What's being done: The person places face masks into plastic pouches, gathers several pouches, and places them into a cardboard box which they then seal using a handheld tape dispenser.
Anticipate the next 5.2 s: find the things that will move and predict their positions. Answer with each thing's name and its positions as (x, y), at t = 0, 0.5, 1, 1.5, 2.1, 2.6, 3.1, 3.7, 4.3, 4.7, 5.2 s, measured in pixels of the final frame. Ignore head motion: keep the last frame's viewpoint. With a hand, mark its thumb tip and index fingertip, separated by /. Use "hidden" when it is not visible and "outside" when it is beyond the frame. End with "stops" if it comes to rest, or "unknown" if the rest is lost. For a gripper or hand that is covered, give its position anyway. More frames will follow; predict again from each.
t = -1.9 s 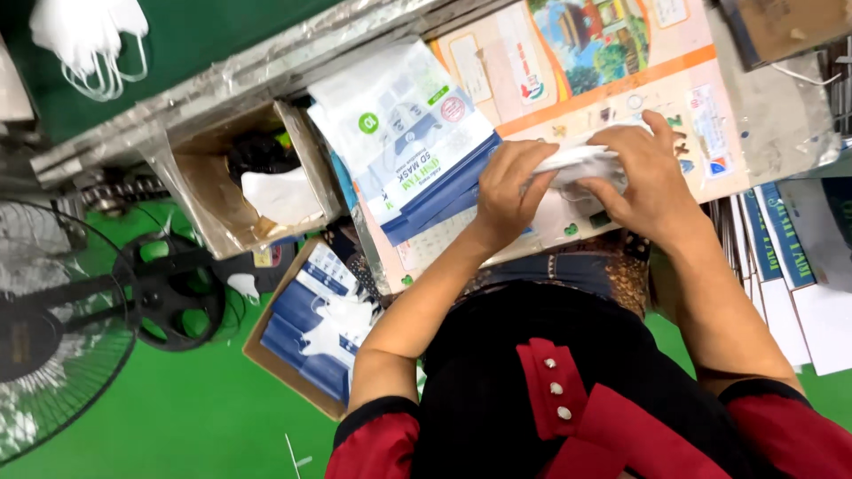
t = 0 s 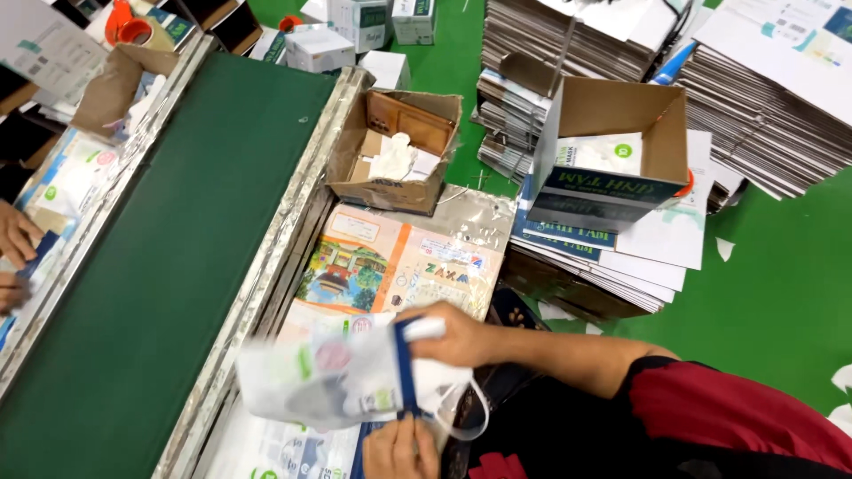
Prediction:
stack of white face masks: (437, 373) (393, 411) hidden hidden hidden hidden hidden hidden hidden hidden hidden
white and blue plastic mask pouch: (333, 379) (296, 434) (335, 422) (370, 438) (398, 435) (394, 328) (353, 277) stops
white and blue plastic mask pouch: (349, 326) (349, 326) (349, 326) (349, 326) (349, 326) (349, 326) (349, 326) (349, 326) (349, 326) (349, 326) outside
stack of white face masks: outside outside outside outside outside outside (5, 457) (304, 390) (392, 380) (361, 397) (414, 384)
right hand: (407, 353)/(391, 336) (405, 407)/(423, 390) (408, 439)/(376, 431) (401, 413)/(386, 413) (400, 395)/(406, 386) (437, 287)/(444, 277) (427, 346)/(414, 337) (390, 396)/(355, 326) (416, 345)/(398, 318) (400, 375)/(375, 356) (431, 358)/(405, 345)

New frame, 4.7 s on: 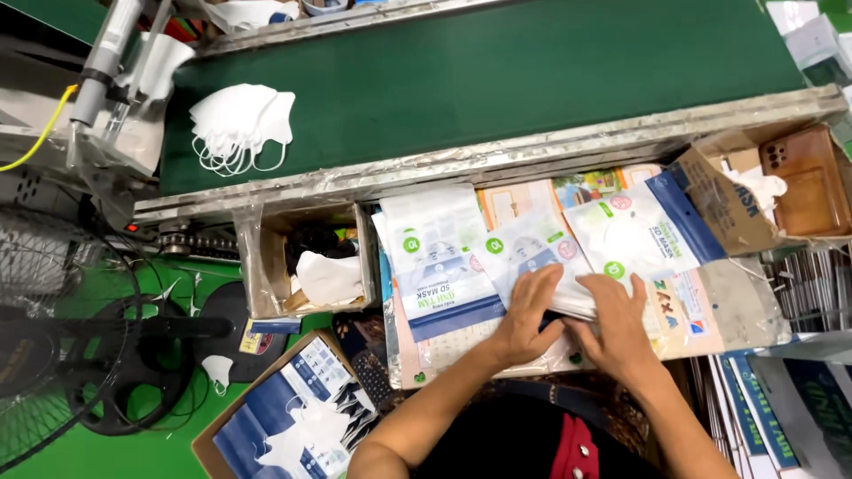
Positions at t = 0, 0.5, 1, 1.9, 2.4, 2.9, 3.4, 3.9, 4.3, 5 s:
white and blue plastic mask pouch: (532, 255) (531, 261) (522, 264) (548, 259) (542, 299) (479, 322) (484, 308) (601, 345) (621, 378) (595, 268)
stack of white face masks: (575, 298) (602, 335) (639, 298) (585, 320) (622, 366) (483, 337) hidden hidden hidden hidden
left hand: (560, 317)/(556, 270) (526, 318)/(525, 308) (520, 327)/(526, 306) (530, 298)/(528, 312) (522, 362)/(513, 339) (505, 351)/(488, 320) (534, 357)/(531, 333) (507, 319)/(505, 308) (516, 338)/(524, 326) (509, 331)/(496, 293)
right hand: (576, 318)/(585, 286) (614, 336)/(601, 305) (670, 297)/(672, 283) (584, 300)/(583, 282) (583, 317)/(583, 295) (522, 344)/(510, 326) (535, 344)/(523, 315) (619, 342)/(635, 319) (637, 337)/(644, 338) (618, 289)/(635, 261)

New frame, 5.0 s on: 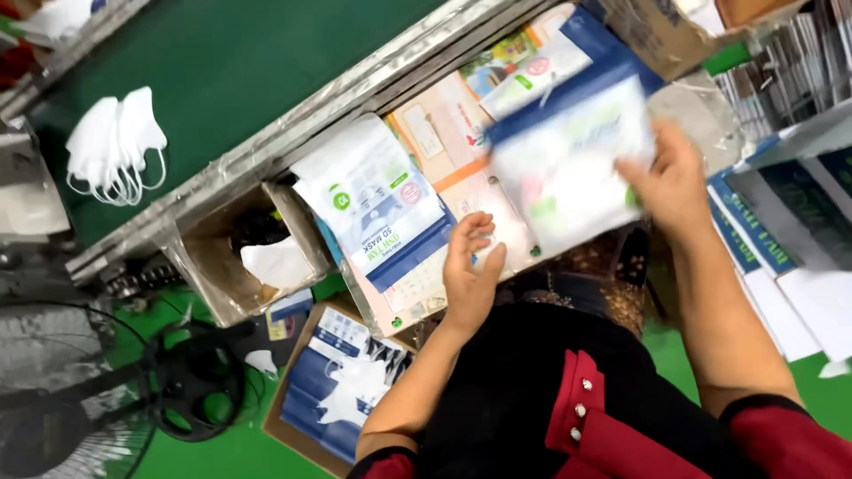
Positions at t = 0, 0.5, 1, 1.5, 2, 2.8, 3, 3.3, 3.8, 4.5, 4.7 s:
white and blue plastic mask pouch: (546, 69) (565, 79) (532, 96) (497, 156) (497, 156) hidden hidden hidden hidden hidden hidden
white and blue plastic mask pouch: (572, 160) (643, 115) (610, 89) (600, 114) stops
stack of white face masks: (115, 140) (115, 140) (115, 140) (115, 140) (115, 140) (433, 149) (518, 219) (551, 246) (514, 236) (581, 240) (560, 254)
left hand: (501, 249)/(479, 215) (563, 107)/(537, 71) (590, 181)/(557, 131) (603, 180)/(582, 144) (529, 88)/(517, 48) (527, 147)/(516, 110) (613, 244)/(587, 181) (564, 234)/(573, 194) (554, 235)/(547, 201) (429, 270)/(426, 257) (426, 270)/(429, 252)
right hand: (610, 171)/(623, 135) (677, 141)/(699, 129) (662, 116)/(694, 82) (622, 214)/(619, 202) (616, 226)/(614, 218) (588, 212)/(603, 144) (618, 193)/(628, 152) (593, 224)/(596, 200) (578, 241)/(585, 185) (636, 202)/(629, 185) (620, 205)/(614, 185)

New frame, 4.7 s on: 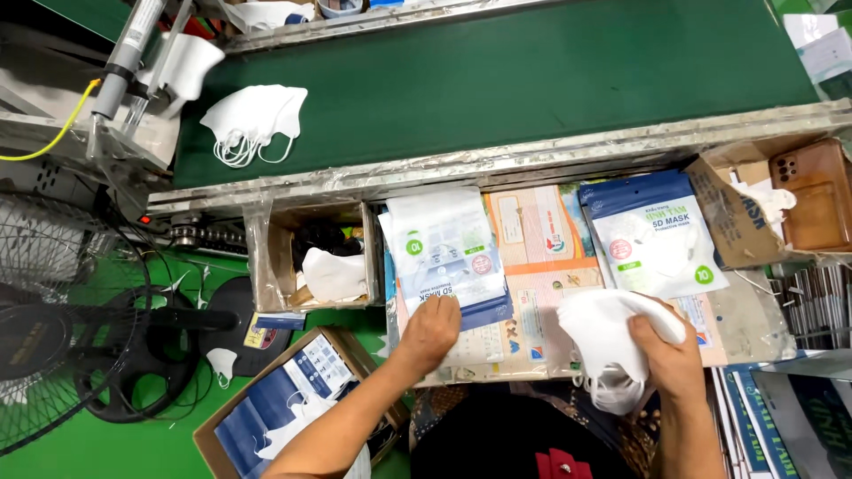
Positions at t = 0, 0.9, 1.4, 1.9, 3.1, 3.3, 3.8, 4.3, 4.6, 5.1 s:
stack of white face masks: (615, 335) (580, 335) (577, 342) (618, 346) (560, 294) hidden hidden hidden hidden hidden
white and blue plastic mask pouch: (447, 255) (444, 259) (468, 248) (584, 257) (576, 275) (588, 311) (573, 329) (618, 304) (645, 268) (645, 268)
stack of white face masks: (253, 116) (253, 116) (253, 116) (253, 116) (253, 116) (253, 116) (253, 116) (253, 116) (356, 154) (542, 166)
left hand: (441, 327)/(449, 311) (448, 333)/(443, 326) (471, 288)/(471, 289) (585, 333)/(576, 336) (581, 330)/(577, 304) (591, 370)/(589, 339) (541, 325)/(531, 315) (577, 276)/(572, 245) (411, 167)/(383, 126) (504, 202)/(502, 177)
right hand: (632, 320)/(629, 301) (601, 319)/(596, 304) (584, 309)/(570, 274) (612, 313)/(611, 306) (583, 330)/(577, 303) (617, 332)/(613, 323) (624, 331)/(631, 314) (650, 318)/(670, 292) (740, 317)/(760, 299) (613, 316)/(635, 258)

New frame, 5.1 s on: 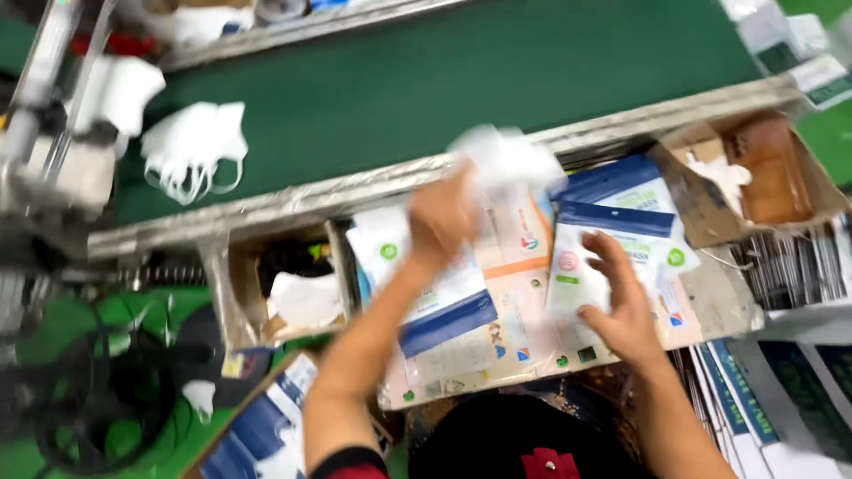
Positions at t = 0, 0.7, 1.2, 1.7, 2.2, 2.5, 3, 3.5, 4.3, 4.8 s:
stack of white face masks: (503, 162) (579, 332) (550, 369) (555, 438) (517, 371) (540, 345) (588, 371) (575, 326) hidden hidden
white and blue plastic mask pouch: (433, 286) (433, 286) (433, 286) (427, 255) (462, 262) (516, 294) (583, 284) (530, 289) (676, 334) (631, 387)
left hand: (466, 194)/(462, 168) (540, 314)/(548, 285) (522, 336)/(539, 318) (429, 326)/(431, 303) (463, 314)/(458, 311) (494, 309)/(487, 320) (544, 361)/(525, 361) (544, 334)/(536, 308) (661, 439)/(672, 401) (556, 362)/(564, 360)
right hand: (582, 304)/(600, 244) (575, 322)/(612, 273) (542, 347)/(527, 298) (565, 429)/(518, 416) (530, 352)/(525, 290) (543, 313)/(539, 298) (601, 318)/(609, 294) (568, 340)/(564, 316) (676, 375)/(671, 354) (670, 365)/(684, 347)

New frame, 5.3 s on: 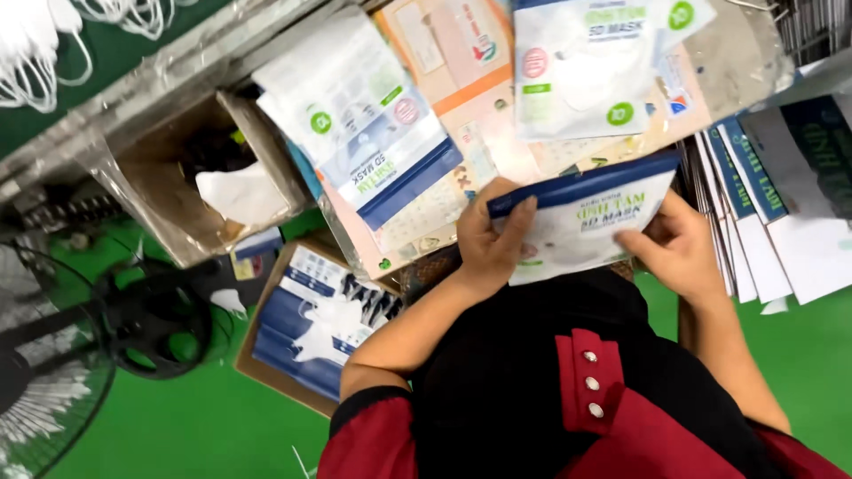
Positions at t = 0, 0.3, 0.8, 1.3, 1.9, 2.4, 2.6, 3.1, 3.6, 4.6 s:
white and blue plastic mask pouch: (583, 64) (583, 64) (584, 82) outside stops
white and blue plastic mask pouch: (586, 217) (659, 93) (672, 36) outside stops
stack of white face masks: (113, 7) (113, 7) (113, 7) outside outside (638, 112) (631, 107) (600, 198) (660, 113) (729, 50)
left hand: (531, 211)/(532, 212) (545, 174)/(517, 126) (625, 136)/(626, 79) outside (591, 141)/(567, 53) (529, 156)/(520, 115) (522, 161)/(502, 112) (452, 183)/(462, 172) (415, 180)/(415, 172) (417, 161)/(420, 138)
right hand: (632, 232)/(636, 193) (680, 124)/(698, 99) (665, 99)/(698, 54) (672, 106)/(707, 37) (585, 86)/(577, 62) (566, 151)/(577, 124) (557, 153)/(561, 117) (563, 216)/(539, 188) (553, 129)/(536, 110) (570, 91)/(558, 69)

